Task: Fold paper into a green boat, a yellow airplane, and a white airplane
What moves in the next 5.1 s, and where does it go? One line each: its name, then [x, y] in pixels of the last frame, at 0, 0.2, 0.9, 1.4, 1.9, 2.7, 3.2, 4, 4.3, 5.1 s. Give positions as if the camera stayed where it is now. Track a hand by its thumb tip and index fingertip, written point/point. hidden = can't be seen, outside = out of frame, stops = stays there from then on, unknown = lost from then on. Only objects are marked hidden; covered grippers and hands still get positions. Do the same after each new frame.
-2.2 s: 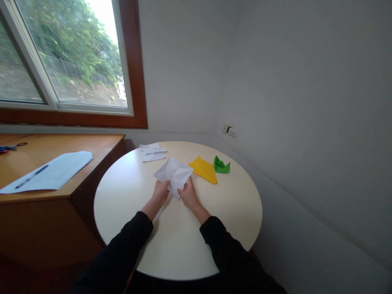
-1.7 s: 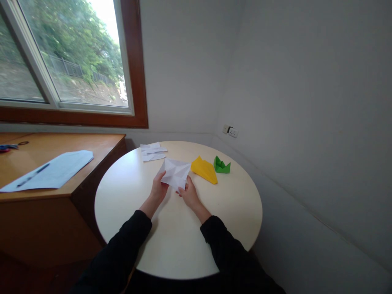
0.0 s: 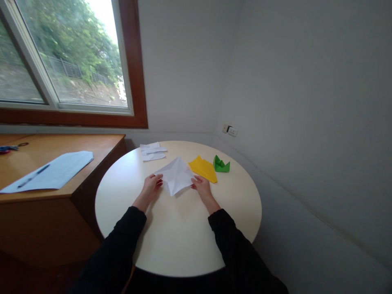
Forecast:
creased white square paper: [176, 176] [176, 176] [177, 176] [176, 183] [177, 184] [177, 182] [179, 183] [181, 184] [183, 184] [190, 181]
left hand: [163, 174]/[162, 174] [160, 170]/[161, 170] [163, 174]/[163, 174] [162, 177]/[162, 174] [165, 173]/[162, 175] [166, 173]/[163, 170] [167, 174]/[165, 173] [169, 175]/[167, 174] [169, 174]/[166, 171] [186, 194]/[186, 177]
right hand: [190, 178]/[191, 177] [191, 178]/[192, 177] [193, 178]/[194, 178] [194, 178]/[195, 178] [195, 180]/[194, 178] [191, 177]/[190, 176] [191, 177]/[190, 177] [192, 176]/[193, 176] [193, 176]/[193, 175] [196, 177]/[199, 174]

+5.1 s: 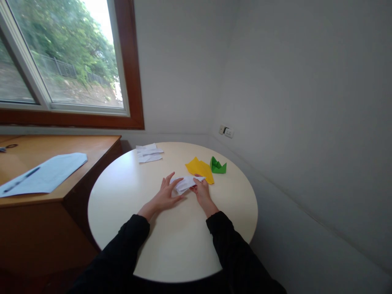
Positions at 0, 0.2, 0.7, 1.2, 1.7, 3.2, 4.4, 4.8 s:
creased white square paper: [187, 183] [186, 182] [185, 180] [181, 181] [177, 178] [166, 168] [169, 169] [169, 170]
left hand: [183, 196]/[183, 179] [181, 191]/[182, 179] [177, 190]/[181, 180] [174, 189]/[178, 179] [168, 177]/[171, 176] [158, 160]/[156, 161] [158, 162]/[158, 164] [160, 166]/[159, 168]
right hand: [193, 178]/[196, 175] [192, 179]/[195, 175] [189, 180]/[192, 175] [185, 181]/[187, 175] [178, 183]/[184, 171] [176, 166]/[179, 163] [182, 165]/[180, 166] [181, 167]/[180, 168]

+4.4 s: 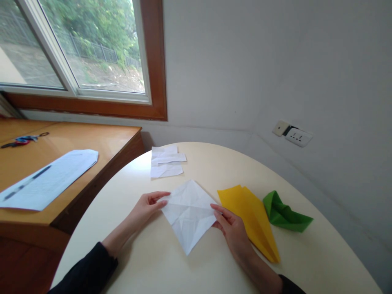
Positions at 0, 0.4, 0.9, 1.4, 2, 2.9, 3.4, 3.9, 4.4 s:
creased white square paper: [189, 213] [188, 213] [184, 211] [185, 214] [190, 214] [189, 232] [190, 232] [197, 211] [194, 213]
left hand: [170, 201]/[172, 196] [174, 208]/[173, 201] [169, 203]/[169, 200] [160, 206]/[171, 201] [179, 225]/[187, 209] [186, 240]/[196, 240] [185, 231]/[192, 237] [182, 230]/[188, 207] [180, 217]/[179, 220]
right hand: [214, 211]/[209, 205] [211, 214]/[208, 206] [210, 215]/[208, 211] [210, 213]/[207, 209] [217, 211]/[211, 208] [207, 232]/[206, 211] [203, 225]/[203, 210] [210, 215]/[210, 212] [205, 226]/[207, 202]

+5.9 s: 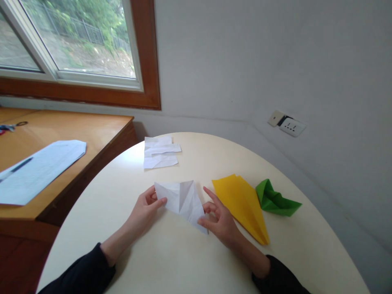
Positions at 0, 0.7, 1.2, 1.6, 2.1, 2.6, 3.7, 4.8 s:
creased white square paper: [184, 201] [187, 202] [191, 209] [199, 212] [199, 219] [190, 218] [183, 202] [187, 203]
left hand: [169, 198]/[171, 188] [167, 194]/[168, 185] [177, 201]/[169, 184] [183, 210]/[182, 192] [186, 217]/[201, 207] [188, 224]/[203, 223] [178, 204]/[196, 219] [183, 208]/[187, 215]
right hand: [196, 219]/[203, 188] [198, 242]/[203, 209] [206, 229]/[213, 208] [203, 230]/[219, 200] [203, 256]/[212, 218] [190, 257]/[187, 217] [182, 257]/[183, 212] [186, 244]/[181, 212]

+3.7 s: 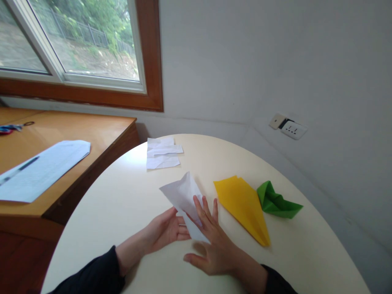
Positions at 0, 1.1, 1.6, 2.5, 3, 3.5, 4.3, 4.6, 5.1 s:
creased white square paper: [186, 202] [190, 202] [187, 200] [187, 207] [187, 211] [188, 214] [191, 205] stops
left hand: [181, 204]/[199, 219] [186, 207]/[190, 215] [181, 203]/[175, 221] unknown
right hand: [184, 256]/[186, 211] [189, 242]/[184, 211] [204, 221]/[199, 215] [209, 208]/[203, 196] [209, 212]/[199, 202] [212, 212]/[200, 207] [215, 211]/[203, 204] [215, 210]/[204, 203] [210, 207]/[202, 205]

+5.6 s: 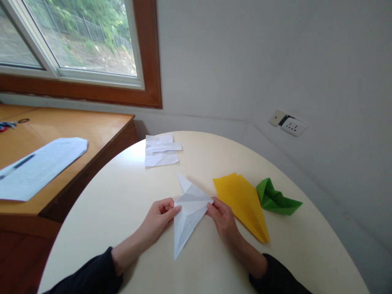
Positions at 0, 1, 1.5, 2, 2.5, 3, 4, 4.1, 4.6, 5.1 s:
creased white square paper: [190, 207] [185, 207] [179, 205] [186, 226] [182, 216] [185, 195] [183, 192] [183, 194] [185, 204] [186, 203]
left hand: [183, 206]/[170, 216] [184, 205]/[180, 197] [179, 202]/[179, 203] [183, 217]/[187, 215] [176, 211]/[178, 203] [161, 183]/[171, 185] [174, 195]/[174, 200] [174, 196]/[174, 200] [176, 200]/[175, 208] [176, 197]/[169, 186]
right hand: [207, 203]/[203, 209] [204, 217]/[200, 218] [210, 197]/[206, 193] [203, 209]/[201, 209] [205, 202]/[207, 206] [211, 196]/[213, 199] [207, 199]/[212, 203] [207, 200]/[212, 198] [207, 202]/[210, 187] [201, 209]/[198, 194]

